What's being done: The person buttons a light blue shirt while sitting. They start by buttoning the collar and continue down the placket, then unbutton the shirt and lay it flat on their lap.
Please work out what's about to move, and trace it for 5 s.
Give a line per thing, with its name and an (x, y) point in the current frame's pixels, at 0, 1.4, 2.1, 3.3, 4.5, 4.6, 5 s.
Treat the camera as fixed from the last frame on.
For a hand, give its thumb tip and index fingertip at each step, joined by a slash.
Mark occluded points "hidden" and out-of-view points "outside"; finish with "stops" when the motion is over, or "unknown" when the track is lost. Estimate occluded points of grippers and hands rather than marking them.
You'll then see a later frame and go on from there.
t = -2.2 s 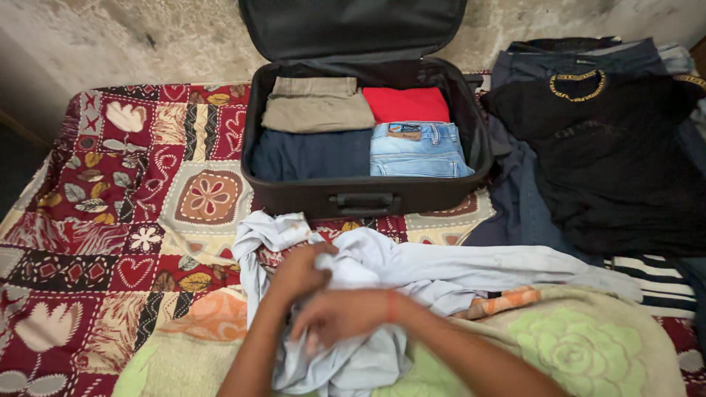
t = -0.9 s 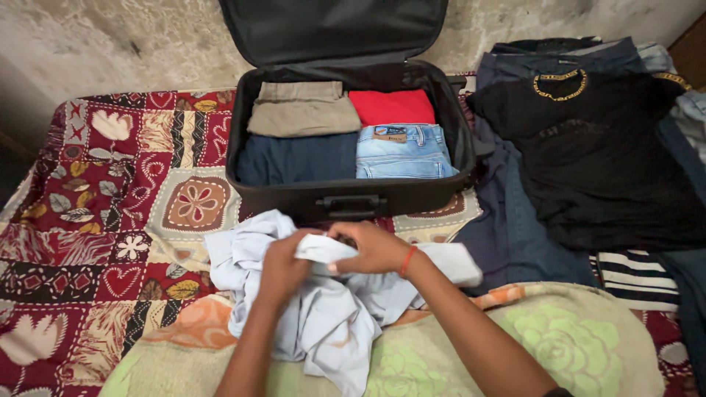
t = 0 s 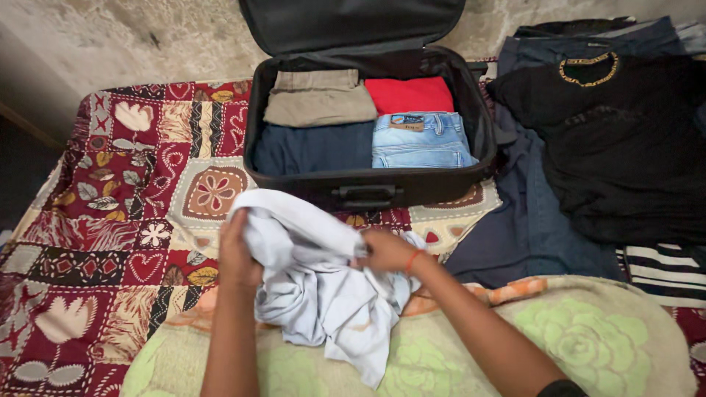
left hand: (244, 212)/(251, 201) (318, 221)/(330, 219) (310, 223)/(322, 214) (310, 250)/(316, 203) (326, 243)/(326, 219) (326, 244)/(327, 220) (322, 227)/(329, 224)
right hand: (352, 264)/(352, 244) (358, 215)/(357, 197) (350, 229)/(346, 226) (348, 224)/(345, 218) (331, 245)/(340, 228) (334, 245)/(338, 231) (348, 223)/(342, 220)

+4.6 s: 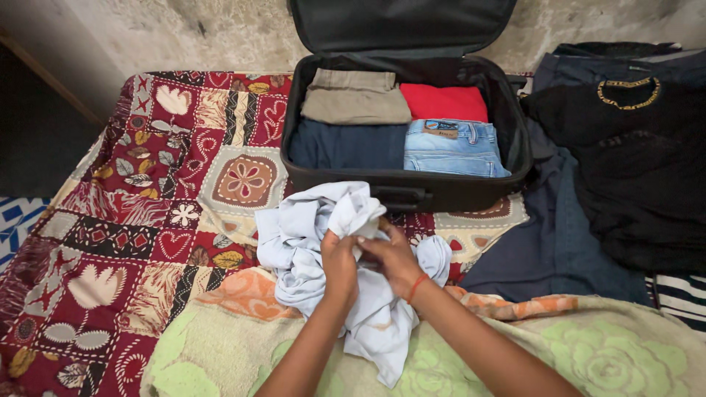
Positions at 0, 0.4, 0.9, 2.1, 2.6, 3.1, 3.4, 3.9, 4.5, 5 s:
light blue button-up shirt: (359, 276) (357, 271) (360, 259) (371, 245) (375, 262) (392, 274) (396, 262) (389, 264) stops
left hand: (357, 239)/(359, 216) (354, 223)/(361, 221) (304, 224)/(309, 190) (287, 220)/(309, 196) (346, 200)/(367, 186) (389, 139)/(411, 166) (390, 232)/(394, 204) (389, 224)/(378, 207) (374, 220)/(383, 215) (374, 241)/(385, 222)
right hand: (363, 242)/(368, 228) (380, 221)/(373, 217) (532, 159)/(532, 157) outside (547, 223)/(546, 217) (385, 219)/(390, 183) (425, 189)/(424, 186) (397, 203)/(384, 205) (380, 215)/(382, 224) (402, 195)/(401, 209)

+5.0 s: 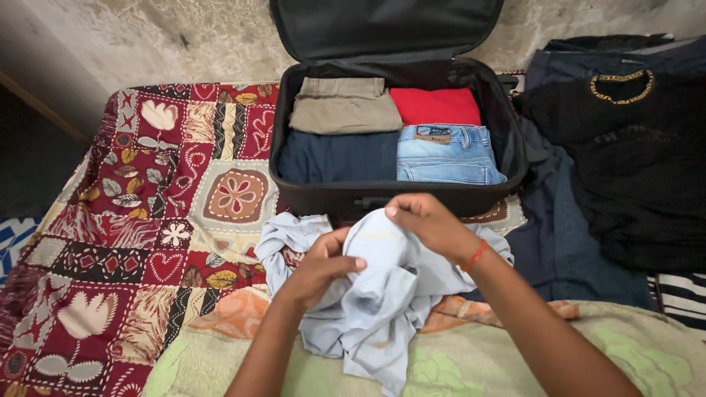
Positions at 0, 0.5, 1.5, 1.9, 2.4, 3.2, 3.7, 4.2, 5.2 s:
light blue button-up shirt: (375, 287) (373, 286) (369, 277) stops
left hand: (360, 262)/(370, 240) (330, 235)/(342, 227) (321, 242)/(312, 203) (346, 236)/(343, 219) (332, 241)/(325, 195) (345, 246)/(329, 205) (340, 252)/(312, 207) (337, 246)/(337, 227) (293, 231)/(287, 218)
right hand: (386, 212)/(386, 226) (395, 218)/(399, 225) (412, 227)/(402, 208) (422, 180)/(407, 178) (422, 189)/(414, 177) (411, 200)/(408, 180) (393, 213)/(388, 193) (405, 213)/(392, 203) (378, 203)/(376, 199)

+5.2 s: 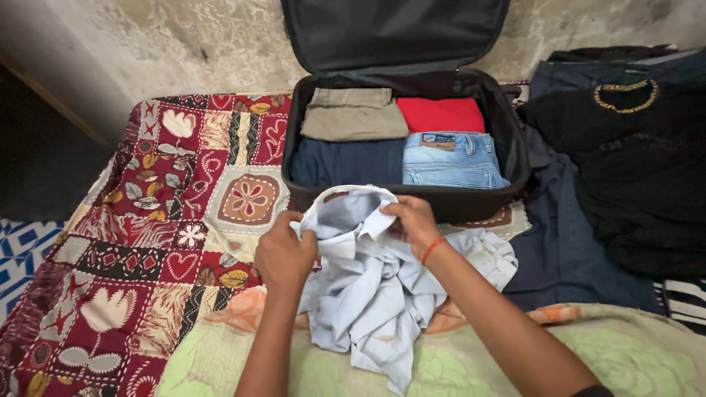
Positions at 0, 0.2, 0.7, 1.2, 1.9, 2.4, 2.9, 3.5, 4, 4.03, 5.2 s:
light blue button-up shirt: (377, 281) (377, 280) (376, 274) (379, 281) (362, 271) (341, 283) (316, 296) (319, 248) (310, 272) (312, 273) (315, 260)
left hand: (304, 233)/(298, 221) (303, 233)/(303, 218) (337, 247)/(320, 198) (357, 224)/(338, 204) (241, 177)/(249, 166) (173, 171)/(182, 170) (127, 216)/(125, 208) (126, 242)/(128, 228) (156, 283)/(159, 275) (160, 286)/(162, 276) (248, 197)/(250, 195)
right hand: (385, 209)/(384, 206) (382, 196)/(387, 196) (369, 163)/(377, 168) (359, 201)/(352, 195) (373, 370)/(351, 331) outside/(362, 381) (401, 371)/(387, 349) (417, 118)/(415, 105) (366, 257)/(363, 245) (364, 257)/(361, 245) (355, 272)/(353, 263)

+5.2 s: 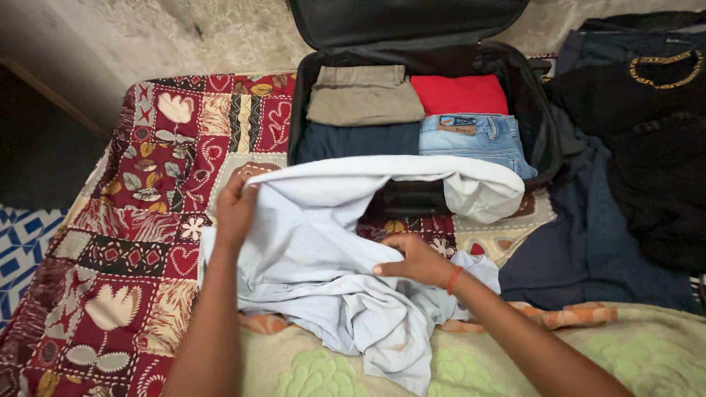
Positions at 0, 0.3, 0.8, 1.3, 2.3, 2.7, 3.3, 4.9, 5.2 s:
light blue button-up shirt: (331, 256) (331, 252) (343, 263) (354, 257) (368, 235) (331, 261) (386, 261) (439, 214) (471, 251)
left hand: (256, 187)/(257, 184) (211, 169)/(210, 161) (66, 106)/(50, 86) outside outside (31, 112)/(26, 89) (120, 174)/(140, 148) outside (228, 83)/(226, 81)
right hand: (376, 271)/(373, 259) (393, 231)/(392, 233) (507, 221)/(495, 207) (616, 199)/(609, 156) (683, 94)/(654, 105) (502, 190)/(494, 186) outside/(702, 104) unknown

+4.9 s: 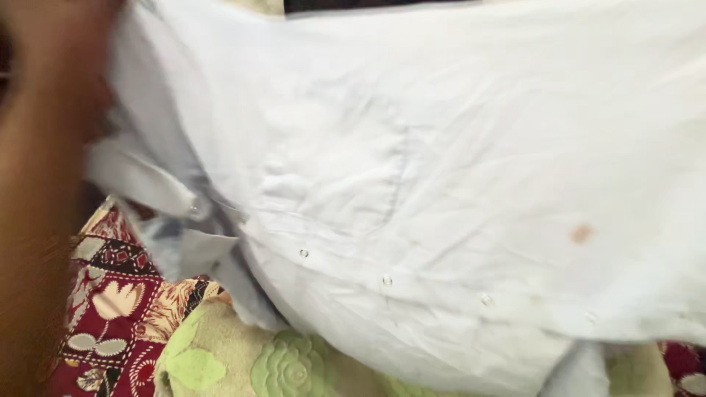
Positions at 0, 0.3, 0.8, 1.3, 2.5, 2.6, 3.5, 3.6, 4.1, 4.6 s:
light blue button-up shirt: (397, 204) (430, 245) (418, 220) (410, 231) (413, 225) (413, 225) (414, 241) stops
left hand: (162, 43)/(159, 42) (261, 125)/(259, 123) (288, 145)/(287, 141) (295, 161)/(296, 156) (327, 208)/(324, 197) (340, 235)/(340, 226) (466, 309)/(463, 302) (477, 322)/(484, 312) (506, 344)/(517, 328) (482, 326)/(472, 314)

